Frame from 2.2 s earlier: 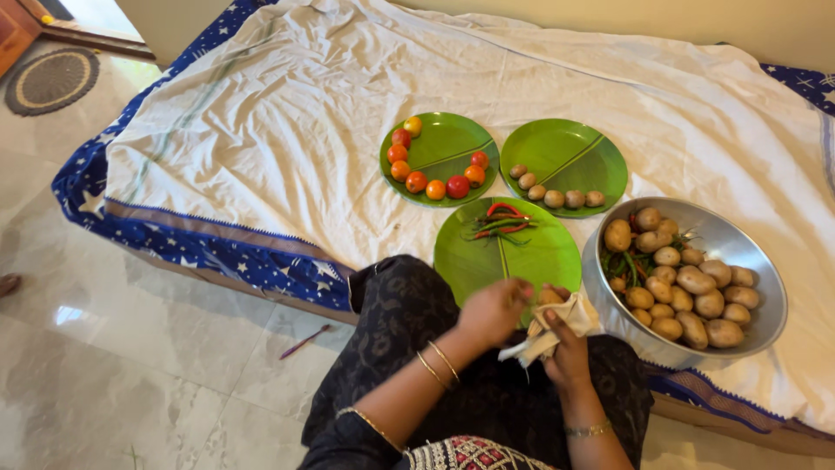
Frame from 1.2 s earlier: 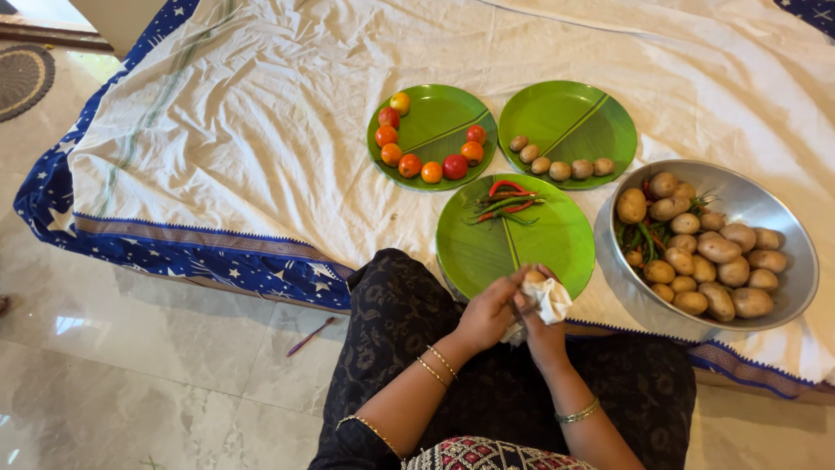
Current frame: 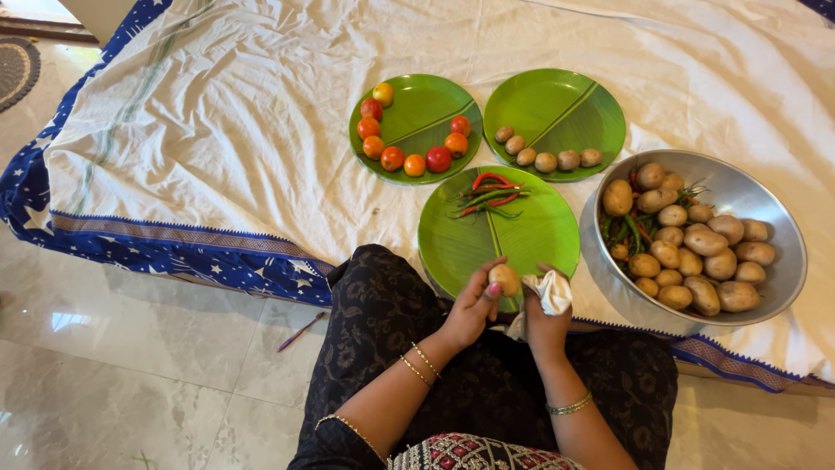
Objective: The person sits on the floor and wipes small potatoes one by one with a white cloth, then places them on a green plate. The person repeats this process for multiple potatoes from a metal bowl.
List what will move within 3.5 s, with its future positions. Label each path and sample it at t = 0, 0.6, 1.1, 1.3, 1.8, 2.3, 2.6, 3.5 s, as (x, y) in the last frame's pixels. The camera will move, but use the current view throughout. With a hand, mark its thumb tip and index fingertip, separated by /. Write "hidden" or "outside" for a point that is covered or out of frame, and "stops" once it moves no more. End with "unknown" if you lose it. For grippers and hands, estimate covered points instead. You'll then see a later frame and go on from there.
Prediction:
white cloth: (552, 294) (523, 307) (528, 303) (535, 304) (538, 300) (546, 271) (540, 272) (535, 276)
small potato: (504, 279) (514, 284) (521, 292) (515, 291) (524, 296) (531, 253) (518, 257) (520, 264)
left hand: (497, 285)/(503, 260) (510, 298)/(516, 271) (519, 307)/(522, 277) (522, 310)/(514, 273) (505, 303)/(523, 279) (534, 270)/(523, 237) (519, 263)/(511, 248) (510, 259)/(507, 266)
right hand: (526, 287)/(540, 270) (527, 298)/(525, 259) (529, 288)/(523, 272) (534, 286)/(523, 273) (512, 298)/(525, 268) (555, 243)/(537, 241) (529, 266)/(532, 244) (514, 278)/(525, 250)

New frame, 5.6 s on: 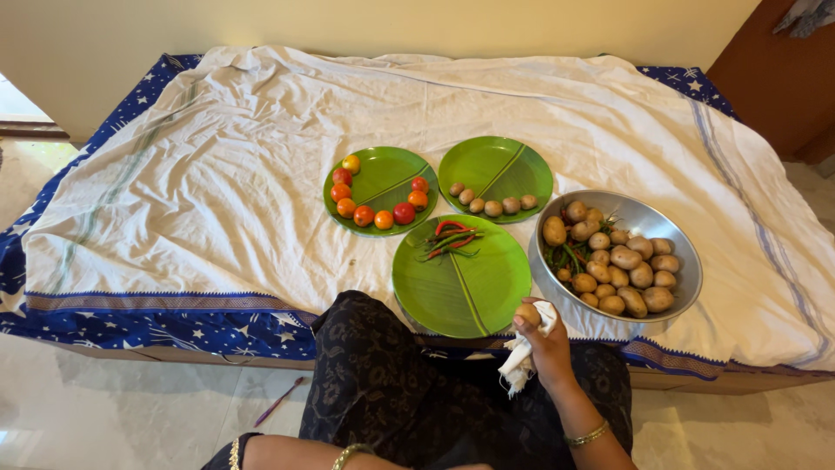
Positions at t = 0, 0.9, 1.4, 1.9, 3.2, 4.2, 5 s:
white cloth: (524, 350) (485, 323) (471, 316) (478, 323) (496, 324) (487, 333) (492, 332)
small potato: (527, 316) (479, 302) (452, 293) (472, 300) (482, 304) stops
left hand: outside (472, 314)/(474, 297) (460, 300)/(462, 287) (461, 303)/(468, 290) (482, 323)/(479, 290) (485, 327)/(483, 292) (484, 326)/(475, 284)
right hand: (517, 318)/(523, 303) (487, 289)/(478, 290) (466, 293)/(460, 288) (485, 298)/(474, 297) (495, 304)/(484, 293) (490, 309)/(477, 300) (491, 307)/(480, 300)

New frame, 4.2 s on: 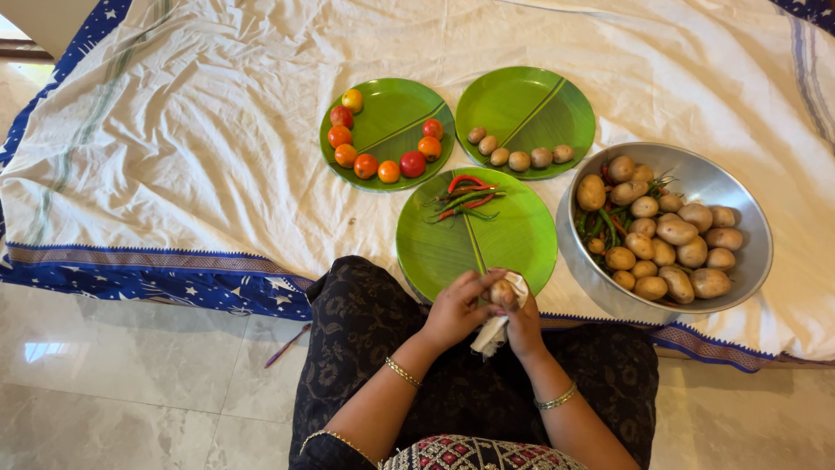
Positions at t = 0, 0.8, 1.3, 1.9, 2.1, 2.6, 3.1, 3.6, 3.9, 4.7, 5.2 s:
white cloth: (502, 315) (507, 314) (509, 312) (505, 310) (508, 322) (508, 314) (511, 311) (517, 335) (508, 312) (509, 306) (519, 303)
small potato: (502, 294) (498, 290) (513, 285) (501, 279) (502, 279) (503, 280) (506, 275) hidden hidden (509, 275) (513, 286)
left hand: (500, 312)/(502, 272) (499, 310)/(494, 262) (479, 297)/(498, 269) (544, 187)/(548, 183) (545, 177)/(547, 172) (535, 168)/(531, 169) (531, 162)/(528, 161) (546, 167)/(543, 168) (530, 173)/(527, 169) (517, 215)/(521, 196) (519, 307)/(508, 275)
right hand: (508, 291)/(494, 275) (510, 288)/(498, 275) (503, 284)/(508, 274) (494, 284)/(511, 266) (494, 284)/(514, 265) (498, 285)/(508, 270) (497, 284)/(506, 270) (496, 285)/(505, 260) (495, 289)/(504, 272) (500, 276)/(510, 264) (532, 273)/(517, 275)

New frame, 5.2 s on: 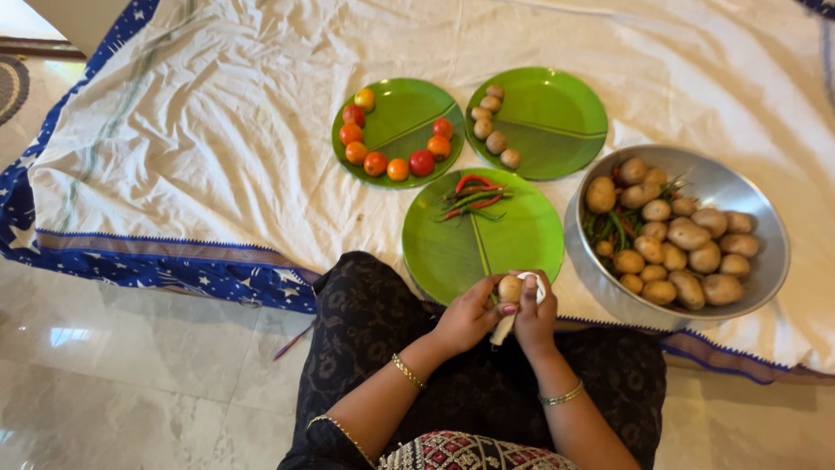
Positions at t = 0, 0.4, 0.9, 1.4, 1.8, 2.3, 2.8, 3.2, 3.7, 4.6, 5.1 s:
small potato: (510, 289) (513, 291) (515, 291) (506, 290) (511, 288) (503, 284) (501, 278) (498, 284) (496, 276) (493, 277) (507, 288)
left hand: (514, 310)/(505, 278) (498, 301)/(501, 281) (507, 304)/(508, 277) (492, 284)/(503, 264) (512, 308)/(510, 274) (497, 287)/(501, 265) (491, 281)/(496, 260) (506, 299)/(499, 263) (488, 279)/(495, 256) (500, 289)/(491, 263) (501, 288)/(494, 280)
right hand: (530, 277)/(516, 278) (511, 291)/(512, 280) (541, 277)/(516, 285) (510, 294)/(506, 270) (528, 277)/(514, 279) (523, 273)/(517, 280) (522, 275)/(520, 278) (518, 275)/(519, 279) (505, 283)/(513, 290) (509, 283)/(516, 281) (515, 292)/(505, 282)

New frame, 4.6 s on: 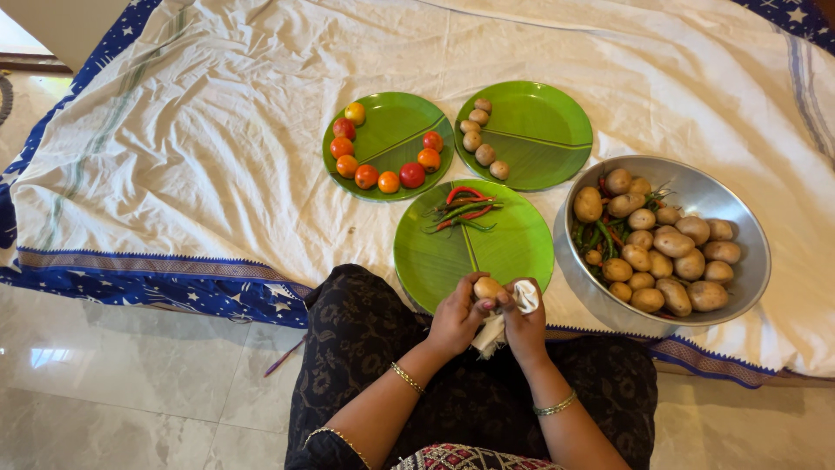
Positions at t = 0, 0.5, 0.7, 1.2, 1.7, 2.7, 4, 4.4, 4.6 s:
white cloth: (511, 309) (502, 326) (505, 327) (496, 319) (509, 316) (510, 315) (534, 201) (531, 200) (532, 191)
small potato: (487, 289) (501, 299) (496, 299) (479, 297) (497, 288) (497, 285) hidden hidden hidden
left hand: (494, 300)/(485, 275) (495, 299)/(488, 291) (504, 312)/(492, 294) (468, 273)/(479, 287) (495, 301)/(492, 276) (495, 302)/(480, 279) (452, 264)/(446, 253) (457, 269)/(453, 259) (457, 268)/(454, 260)
right hand: (503, 294)/(509, 291) (509, 303)/(499, 293) (515, 297)/(504, 292) (485, 308)/(492, 288) (510, 294)/(506, 277) (513, 292)/(505, 277) (533, 166)/(544, 167) (536, 164)/(545, 164) (534, 158)/(548, 144)

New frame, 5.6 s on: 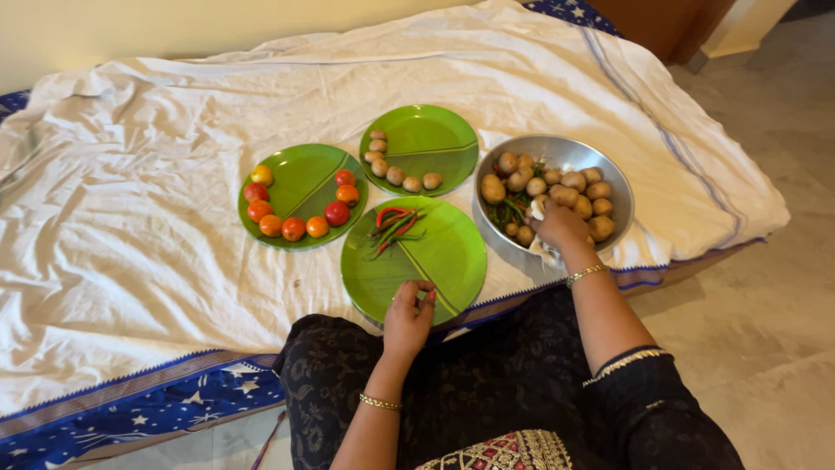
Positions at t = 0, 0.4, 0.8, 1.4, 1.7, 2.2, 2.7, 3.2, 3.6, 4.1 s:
white cloth: (540, 238) (547, 227) (472, 274) (384, 300) (393, 301) (390, 291) (430, 271) (450, 301) (470, 311) (414, 305)
small potato: hidden (542, 200) (445, 254) (384, 298) (394, 296) (410, 292) (425, 289) (438, 304) (449, 316) (410, 303)
left hand: (434, 293)/(430, 287) (440, 293)/(435, 286) (410, 276)/(423, 264) (370, 290)/(407, 279) (392, 290)/(412, 284) (381, 288)/(396, 268) (420, 290)/(440, 290) (450, 316)/(456, 287) (462, 330)/(465, 299) (405, 299)/(430, 291)
right hand: (527, 219)/(546, 205) (539, 200)/(551, 201) (457, 258)/(460, 253) (375, 337)/(371, 298) (391, 341)/(382, 296) (392, 330)/(381, 297) (421, 279)/(423, 265) (444, 275)/(441, 281) (478, 276)/(476, 299) (401, 321)/(402, 290)

